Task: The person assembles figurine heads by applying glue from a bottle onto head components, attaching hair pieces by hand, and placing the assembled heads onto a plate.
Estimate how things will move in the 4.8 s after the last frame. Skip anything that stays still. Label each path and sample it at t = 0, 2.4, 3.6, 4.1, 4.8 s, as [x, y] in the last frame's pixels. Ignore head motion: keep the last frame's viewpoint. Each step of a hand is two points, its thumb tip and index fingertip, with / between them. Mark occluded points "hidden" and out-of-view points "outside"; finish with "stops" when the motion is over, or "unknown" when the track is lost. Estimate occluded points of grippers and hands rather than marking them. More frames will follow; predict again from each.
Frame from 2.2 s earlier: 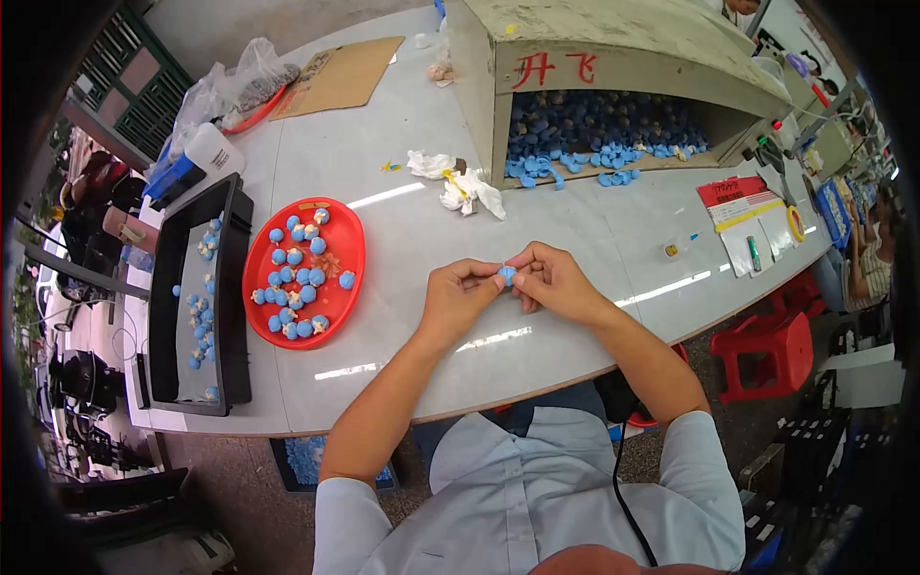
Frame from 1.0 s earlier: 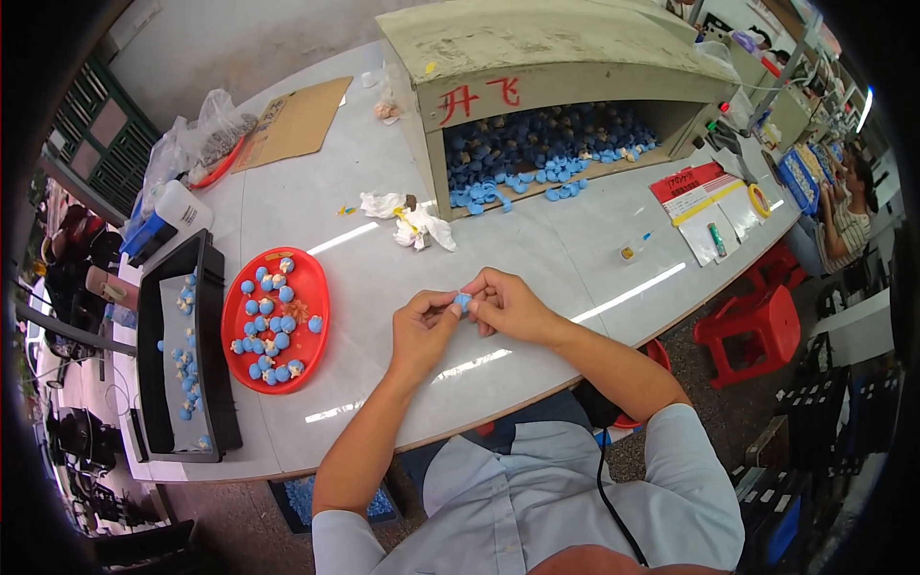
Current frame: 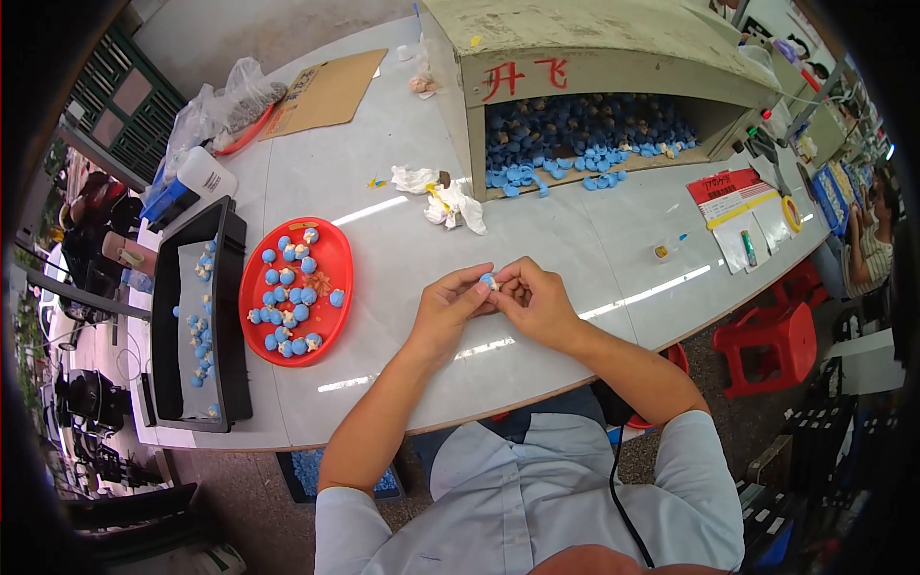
blue-haired figurine head: [489, 282] [463, 267] [306, 279] stops
blue-haired figurine head: hidden hidden [503, 228] [471, 277] [490, 299]
glue bottle with blue nozzle: [667, 249] [667, 249] [667, 249] [667, 249] [579, 268]
left hand: [483, 280]/[491, 267] [463, 272]/[445, 253] [466, 265]/[461, 252] [474, 280]/[474, 268] [493, 300]/[498, 288]
right hand: [494, 294]/[504, 280] [504, 282]/[496, 263] [504, 235]/[509, 205] [613, 286]/[632, 269] [572, 275]/[579, 251]

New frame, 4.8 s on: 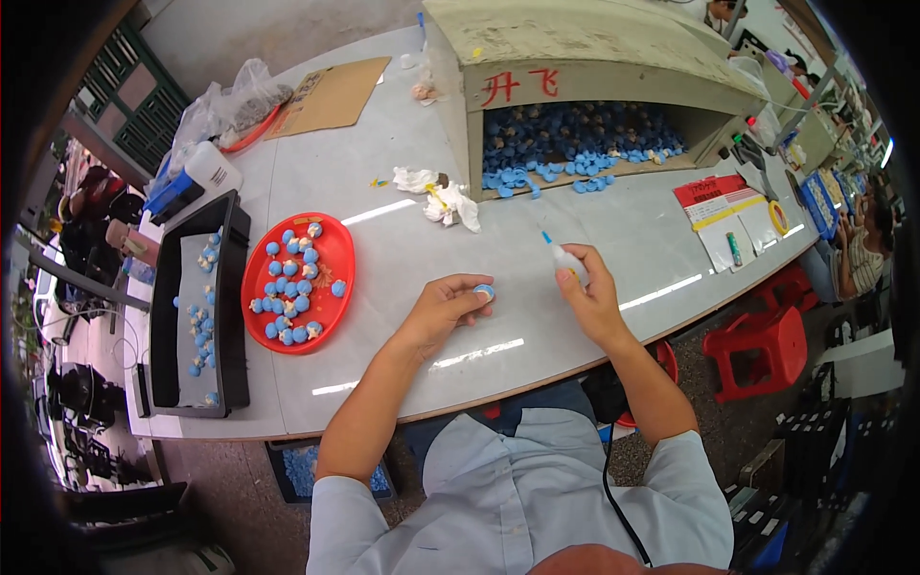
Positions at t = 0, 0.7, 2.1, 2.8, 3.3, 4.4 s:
glue bottle with blue nozzle: [568, 263] [537, 313] [539, 323] [535, 318] [546, 314] [654, 247]
left hand: [487, 294]/[492, 283] [496, 310]/[501, 298] [489, 304]/[489, 291] [487, 301]/[487, 285] [487, 301]/[485, 284] [486, 291]/[486, 278]
right hand: [562, 270]/[569, 249] [528, 314]/[529, 299] [524, 321]/[529, 308] [523, 318]/[523, 302] [530, 316]/[533, 298] [657, 262]/[670, 253]

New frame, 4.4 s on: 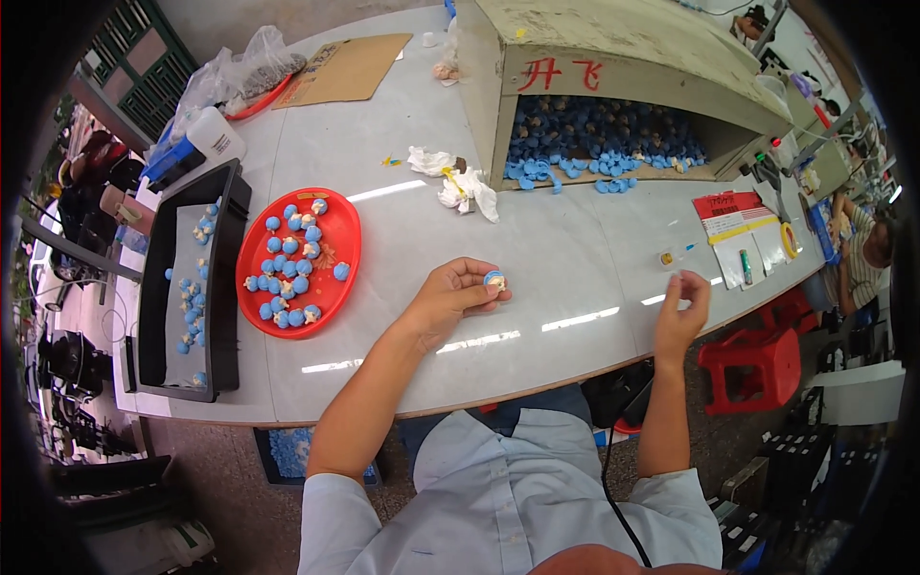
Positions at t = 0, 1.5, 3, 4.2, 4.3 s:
blue-haired figurine head: [494, 282] [481, 264] [492, 264] stops
left hand: [498, 285]/[498, 271] [483, 262]/[483, 257] [484, 255]/[492, 257] stops
right hand: [672, 269]/[686, 262] [498, 271]/[498, 251] [505, 268]/[501, 254] stops

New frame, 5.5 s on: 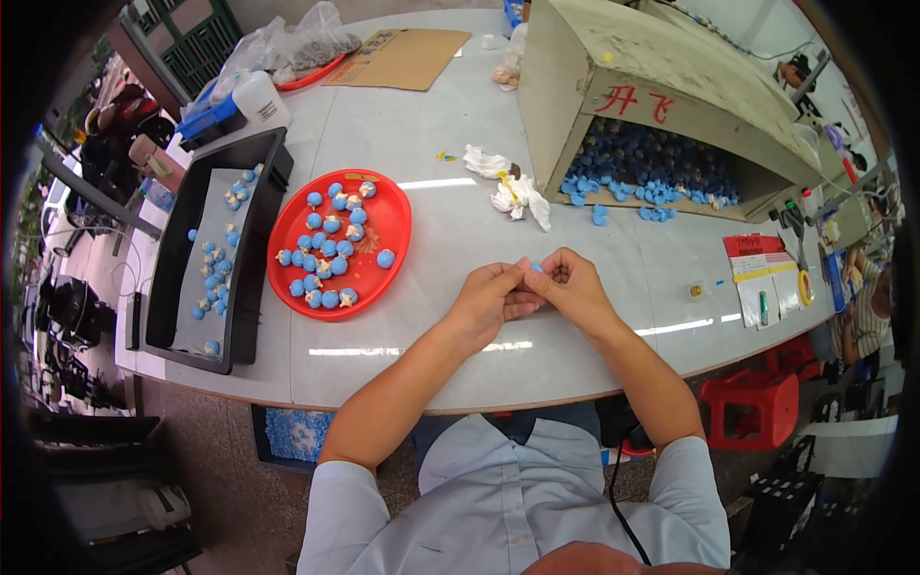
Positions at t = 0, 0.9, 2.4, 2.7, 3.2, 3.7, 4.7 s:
left hand: [525, 258]/[534, 275] [524, 265]/[524, 278] [527, 279]/[528, 276] [528, 282]/[529, 279] [525, 278]/[525, 274] [524, 285]/[526, 276] [527, 277]/[537, 269]
right hand: [529, 265]/[539, 273] [530, 258]/[539, 281] [540, 282]/[536, 277] [539, 284]/[536, 280] [539, 280]/[533, 275] [537, 285]/[533, 280] [538, 290]/[542, 277]

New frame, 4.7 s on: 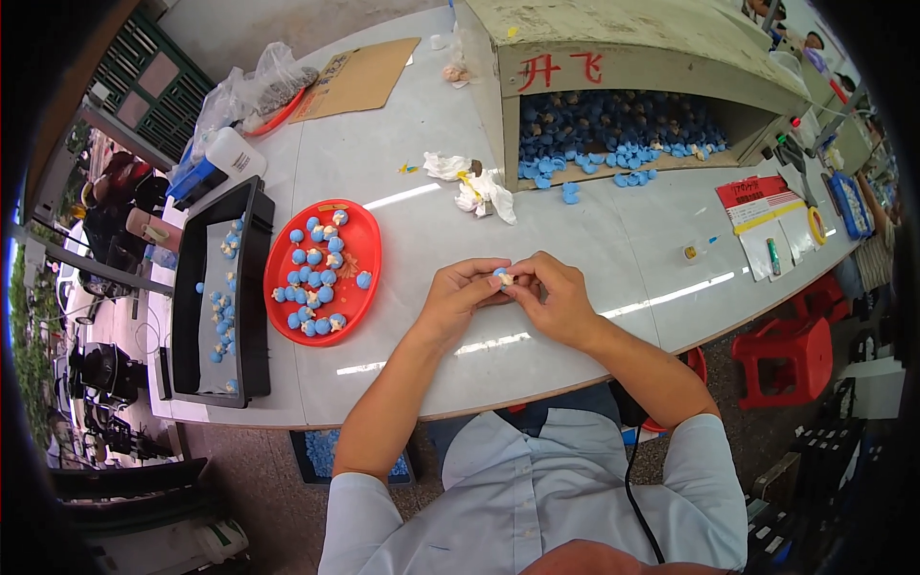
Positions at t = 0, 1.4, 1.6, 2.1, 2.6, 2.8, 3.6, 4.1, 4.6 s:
blue-haired figurine head: [503, 277] [516, 278] [508, 274] [510, 269] [510, 276] [510, 277] [430, 247] [390, 277] [352, 306]
blue hair piece: [500, 273] [516, 274] [508, 271] [508, 266] [511, 273] [511, 276] [430, 246] [390, 276] [352, 305]
left hand: [498, 273]/[511, 262] [502, 269]/[520, 275] [509, 279]/[509, 261] [512, 281]/[510, 257] [506, 276]/[507, 267] [505, 277]/[508, 269] [444, 249]/[425, 233] [422, 249]/[404, 225] [502, 266]/[495, 251]
right hand: [513, 285]/[514, 271] [510, 294]/[532, 289] [516, 287]/[526, 274] [521, 278]/[519, 257] [522, 274]/[517, 263] [521, 277]/[517, 268] [525, 265]/[518, 248] [535, 240]/[529, 230] [575, 157]/[575, 145]

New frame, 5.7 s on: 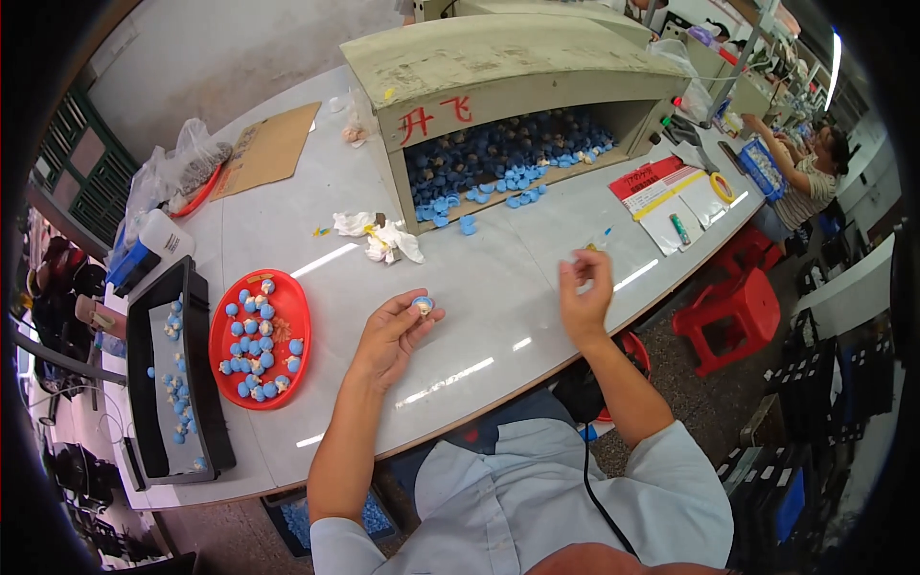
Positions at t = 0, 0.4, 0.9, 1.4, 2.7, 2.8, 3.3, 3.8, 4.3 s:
glue bottle with blue nozzle: [595, 244] [591, 244] [509, 282] [493, 312] [483, 334] [482, 334] [488, 334] stops
blue-haired figurine head: [423, 306] [424, 308] [444, 319] [444, 323] [442, 326] [441, 326] [441, 326] [437, 316] [438, 317]
left hand: [418, 305]/[426, 292] [421, 306]/[426, 297] [447, 321]/[444, 309] [447, 326]/[447, 314] [447, 329]/[444, 319] [447, 329]/[444, 319] [444, 327]/[442, 318] [441, 322]/[435, 305] [444, 326]/[436, 307]
right hand: [558, 266]/[573, 252] [581, 247]/[600, 236] [510, 283]/[498, 274] [485, 317]/[480, 299] [471, 334]/[475, 320] [472, 334]/[475, 321] [475, 334]/[478, 319] stops

